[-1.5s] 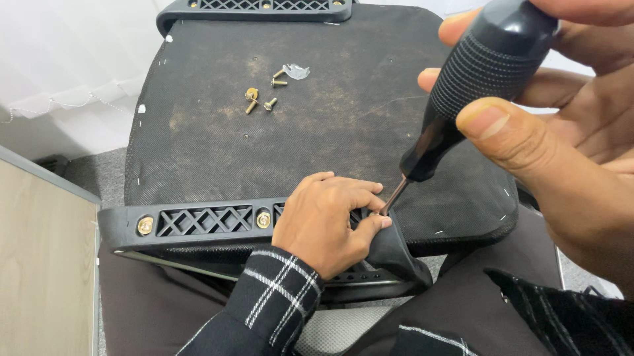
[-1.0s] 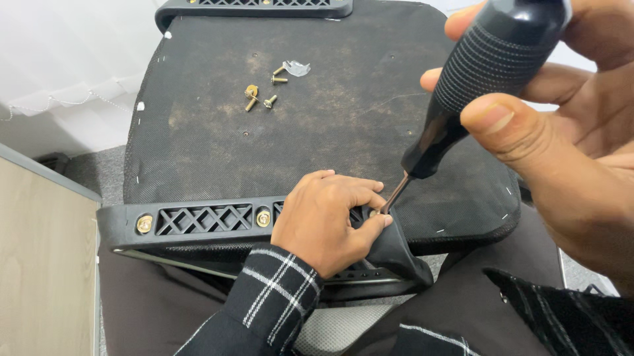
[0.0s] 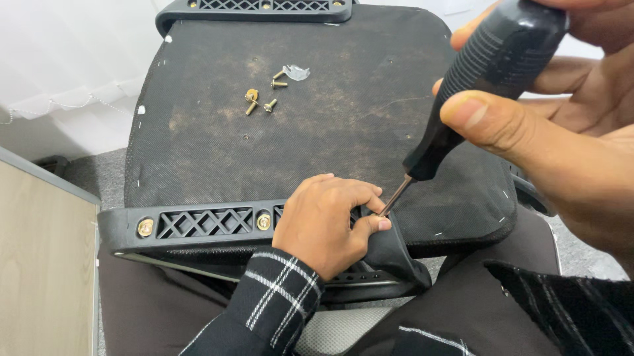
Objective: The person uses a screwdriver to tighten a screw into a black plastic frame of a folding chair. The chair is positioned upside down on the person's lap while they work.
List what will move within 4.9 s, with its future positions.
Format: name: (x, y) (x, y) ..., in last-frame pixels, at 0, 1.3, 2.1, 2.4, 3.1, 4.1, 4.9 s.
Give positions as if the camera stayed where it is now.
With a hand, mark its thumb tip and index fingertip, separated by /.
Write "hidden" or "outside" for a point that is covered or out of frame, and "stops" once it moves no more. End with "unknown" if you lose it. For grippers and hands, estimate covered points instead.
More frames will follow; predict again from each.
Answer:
black-handled screwdriver: (466, 99) (452, 104) (453, 103) (470, 104) (450, 103) (463, 107) (414, 119)
left hand: (386, 220)/(374, 215) (407, 241)/(357, 168) (407, 241)/(359, 169) (409, 240)/(358, 172) (409, 240)/(360, 171) stops
right hand: (452, 103)/(470, 38) (455, 130)/(480, 20) (472, 115)/(476, 32) (477, 109)/(488, 35) (485, 106)/(490, 22) (462, 114)/(499, 20) (421, 142)/(408, 30)

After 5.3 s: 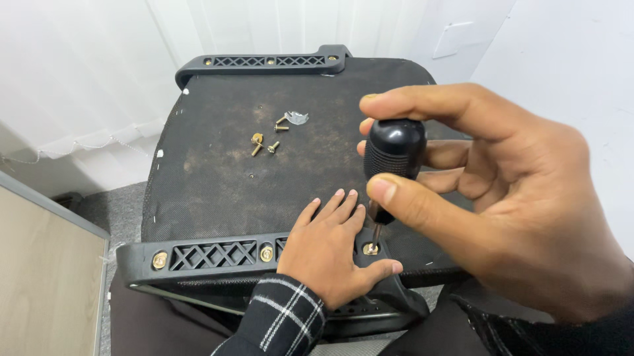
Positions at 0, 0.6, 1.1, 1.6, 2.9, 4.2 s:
black-handled screwdriver: (390, 168) (400, 159) (402, 161) (411, 160) (413, 157) (431, 153)
left hand: (401, 270)/(358, 203) (383, 253)/(377, 243) (380, 249)/(375, 246) (381, 250)/(374, 245) (376, 248)/(377, 247) (375, 249)/(373, 244)
right hand: (384, 186)/(374, 108) (400, 170)/(392, 97) (417, 165)/(402, 95) (414, 162)/(421, 100) (419, 155)/(419, 89) (425, 150)/(460, 87)

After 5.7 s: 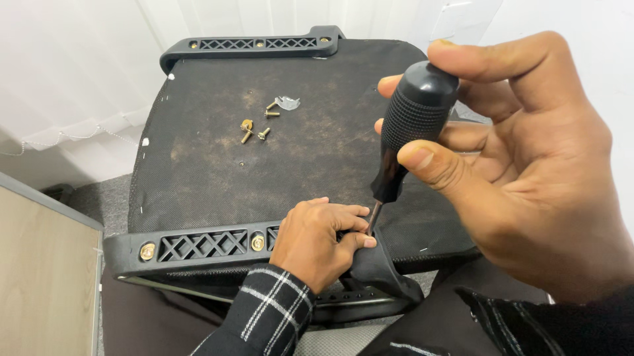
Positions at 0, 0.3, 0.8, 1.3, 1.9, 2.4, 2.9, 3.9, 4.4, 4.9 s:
black-handled screwdriver: (408, 133) (421, 137) (416, 128) (429, 131) (414, 131) (421, 136) (398, 141) (407, 133) (424, 130) (436, 124)
left hand: (369, 237)/(363, 233) (371, 239)/(365, 232) (369, 239)/(363, 235) (380, 268)/(365, 213) (377, 255)/(369, 224) (384, 273)/(355, 206) (388, 270)/(354, 206) (374, 241)/(371, 238) (370, 241)/(368, 232) (375, 252)/(368, 228)
right hand: (412, 151)/(443, 70) (421, 147)/(464, 67) (408, 147)/(453, 36) (412, 145)/(463, 47) (420, 149)/(454, 54) (411, 152)/(460, 59) (385, 155)/(434, 64) (417, 148)/(436, 65) (420, 141)/(469, 56) (426, 131)/(467, 34)

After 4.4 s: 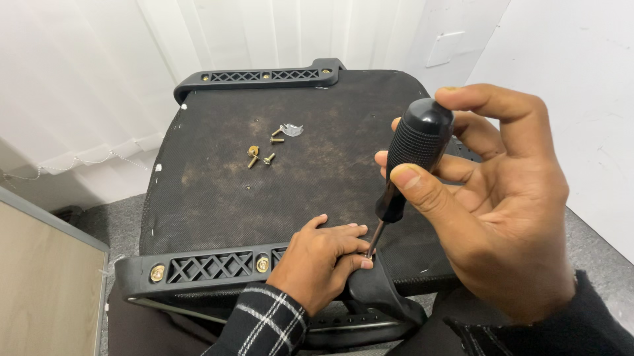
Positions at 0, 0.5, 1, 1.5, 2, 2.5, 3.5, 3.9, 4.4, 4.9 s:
black-handled screwdriver: (410, 160) (420, 155) (428, 169) (438, 175) (433, 176) (418, 174) (407, 175) (402, 182) (395, 180) (389, 178)
brass screw: (368, 255) (363, 258) (363, 258) (363, 258) (366, 254) (366, 253) (355, 272) (352, 270) (354, 268) (356, 266)
left hand: (369, 260)/(367, 250) (373, 270)/(366, 247) (375, 272)/(364, 236) (375, 274)/(362, 235) (368, 263)/(364, 250) (364, 258)/(364, 250) (372, 318)/(351, 224) (374, 314)/(352, 224) stops
right hand: (407, 170)/(445, 98) (411, 161)/(442, 81) (414, 173)/(468, 112) (431, 188)/(478, 130) (413, 187)/(468, 125) (395, 187)/(456, 118) (393, 178)/(415, 109) (406, 179)/(416, 117) (420, 175)/(397, 117) (397, 181)/(392, 119)

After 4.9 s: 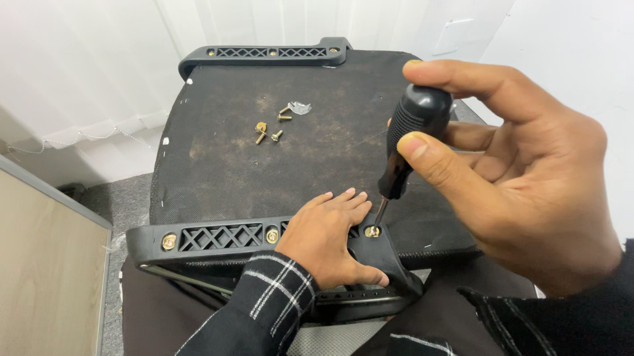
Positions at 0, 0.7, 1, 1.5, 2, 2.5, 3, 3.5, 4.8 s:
black-handled screwdriver: (409, 143) (389, 145) (401, 138) (411, 134) (435, 132) (443, 126) (421, 128) (420, 132) (433, 130)
left hand: (384, 285)/(362, 203) (386, 284)/(366, 200) (386, 285)/(364, 202) (387, 284)/(363, 200) (386, 284)/(362, 203) (387, 282)/(362, 202) (386, 282)/(364, 201) (387, 285)/(362, 202) (379, 242)/(371, 217)
right hand: (417, 146)/(416, 80) (403, 149)/(392, 85) (404, 138)/(416, 81) (428, 136)/(438, 77) (460, 126)/(476, 71) (461, 127)/(489, 57) (423, 138)/(459, 65) (446, 142)/(446, 71) (440, 134)/(460, 64)

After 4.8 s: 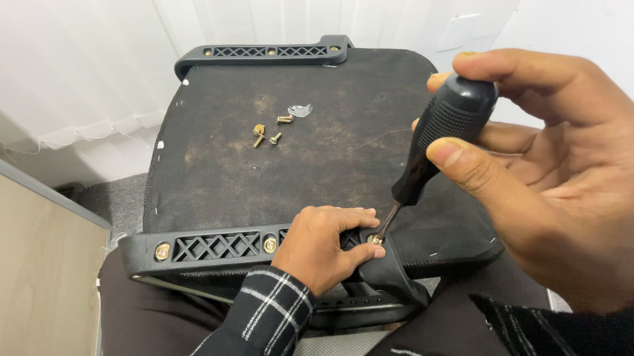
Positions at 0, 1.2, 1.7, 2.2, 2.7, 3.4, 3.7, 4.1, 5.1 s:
black-handled screwdriver: (440, 140) (439, 143) (449, 144) (454, 149) (460, 143) (457, 140) (455, 135) (458, 136) (449, 141)
left hand: (382, 252)/(373, 224) (372, 242)/(373, 235) (372, 241)/(375, 234) (374, 243)/(372, 237) (373, 245)/(374, 234) (375, 242)/(373, 235) (373, 244)/(371, 233) (378, 245)/(371, 218) (374, 239)/(372, 235)
right hand: (447, 145)/(470, 68) (451, 152)/(470, 73) (426, 144)/(483, 60) (432, 141)/(486, 70) (446, 144)/(503, 70) (447, 141)/(497, 63) (458, 143)/(486, 67) (474, 139)/(485, 83) (489, 150)/(470, 85)

